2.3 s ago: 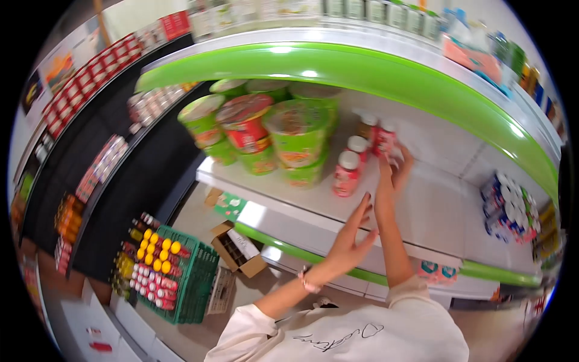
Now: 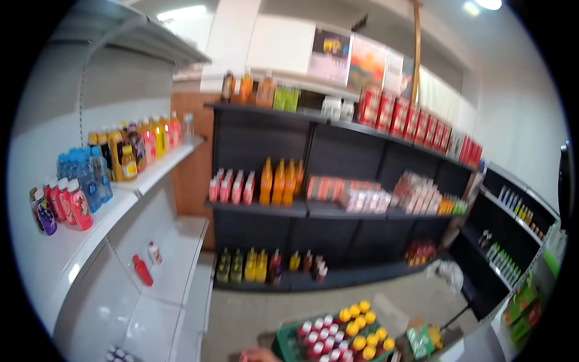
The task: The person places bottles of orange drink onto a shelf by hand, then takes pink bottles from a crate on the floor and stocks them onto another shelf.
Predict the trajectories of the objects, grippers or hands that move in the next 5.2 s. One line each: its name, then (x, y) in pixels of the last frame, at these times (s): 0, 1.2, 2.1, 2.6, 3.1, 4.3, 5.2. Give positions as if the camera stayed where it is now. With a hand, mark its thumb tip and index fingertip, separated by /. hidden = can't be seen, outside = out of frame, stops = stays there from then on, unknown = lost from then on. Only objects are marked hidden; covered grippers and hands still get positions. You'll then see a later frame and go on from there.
pink drink bottle with white cap: hidden (320, 296) (316, 322) (303, 317) (306, 352) hidden hidden
left hand: (300, 348)/(290, 321) (293, 316)/(307, 302) (307, 325)/(318, 324) (299, 316)/(308, 319) (302, 350)/(325, 356) unknown
right hand: outside/(248, 357) (297, 251)/(297, 245) (307, 323)/(311, 325) (287, 321)/(301, 328) (295, 344)/(305, 361) unknown

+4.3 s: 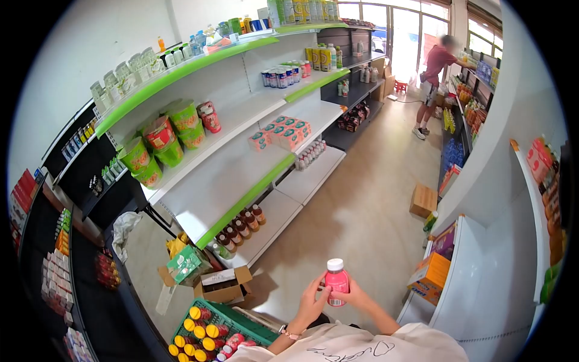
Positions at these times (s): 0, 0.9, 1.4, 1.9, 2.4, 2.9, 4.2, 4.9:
pink drink bottle with white cap: (337, 282) (297, 153) (263, 119) (230, 110) (215, 109) stops
left hand: (329, 288)/(326, 272) (293, 157)/(287, 151) (261, 125)/(254, 122) (235, 114)/(228, 109) (236, 106)/(225, 103) (219, 108)/(209, 104) (218, 112)/(209, 111) (220, 113)/(209, 113)
right hand: (331, 293)/(334, 272) (298, 156)/(295, 150) (269, 117)/(260, 114) (230, 114)/(232, 103) (218, 113)/(219, 101) (213, 115)/(215, 102) stops

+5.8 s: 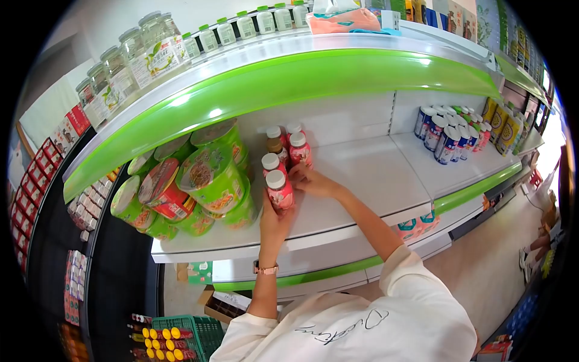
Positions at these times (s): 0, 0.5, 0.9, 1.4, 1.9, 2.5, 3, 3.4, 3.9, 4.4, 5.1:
left hand: (292, 207)/(267, 186) (301, 283)/(279, 264) (320, 337)/(307, 326) outside outside outside outside outside outside outside unknown
right hand: (293, 185)/(291, 175) (294, 182)/(292, 170) (266, 166)/(268, 159) (285, 156)/(285, 155) (248, 311)/(251, 308) outside outside outside outside outside outside

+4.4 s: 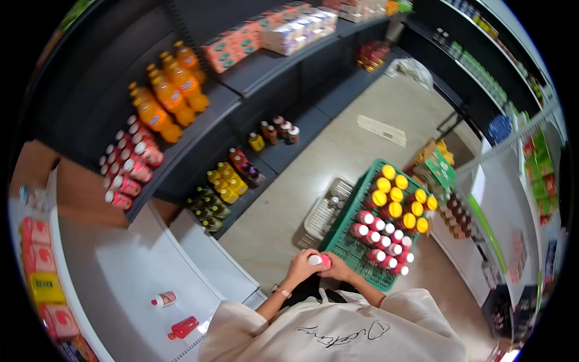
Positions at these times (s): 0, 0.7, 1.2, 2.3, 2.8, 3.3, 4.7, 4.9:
pink drink bottle with white cap: (320, 262) (289, 215) (281, 167) (274, 224) (300, 300) (324, 332) (472, 331) (477, 325)
left hand: (323, 265)/(318, 255) (257, 195)/(260, 184) (252, 112)/(264, 111) (270, 187)/(286, 205) (314, 338)/(322, 342) outside (499, 334)/(496, 332) (503, 326)/(500, 322)
right hand: (319, 275)/(320, 255) (271, 193)/(262, 193) (269, 118)/(265, 115) (251, 206)/(271, 203) (288, 349)/(310, 341) outside (496, 342)/(496, 336) (500, 334)/(499, 328)

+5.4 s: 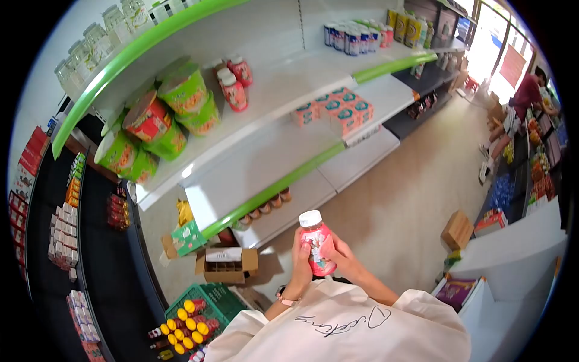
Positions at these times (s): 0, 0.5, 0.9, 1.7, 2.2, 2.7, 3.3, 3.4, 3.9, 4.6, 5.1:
pink drink bottle with white cap: (317, 243) (289, 135) (259, 90) (240, 83) (246, 81) stops
left hand: (307, 240)/(311, 222) (283, 144)/(274, 130) (278, 97)/(263, 84) (261, 87)/(246, 84) (284, 118)/(270, 114) (318, 290)/(307, 302) outside outside unknown
right hand: (323, 247)/(317, 229) (292, 131)/(290, 118) (265, 85)/(261, 74) (258, 78)/(253, 77) (259, 99)/(252, 93) (264, 321)/(262, 326) outside outside unknown

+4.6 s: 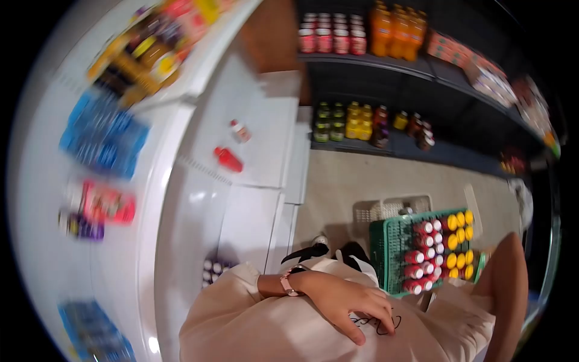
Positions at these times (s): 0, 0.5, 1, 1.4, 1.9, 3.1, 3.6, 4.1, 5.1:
pink drink bottle with white cap: (413, 271) (413, 271) (413, 271) (413, 271) (413, 271) (365, 280) (351, 327) outside outside
left hand: (356, 345)/(389, 332) (422, 234)/(437, 240) (445, 205)/(446, 211) (431, 205)/(430, 209) (427, 212)/(427, 218) (369, 289)/(377, 303) (355, 347)/(368, 358) outside outside
right hand: outside (463, 326)/(465, 324) (504, 202)/(507, 202) (419, 224)/(417, 231) (422, 228)/(420, 237) (384, 300)/(389, 317) (368, 350)/(358, 360) outside outside

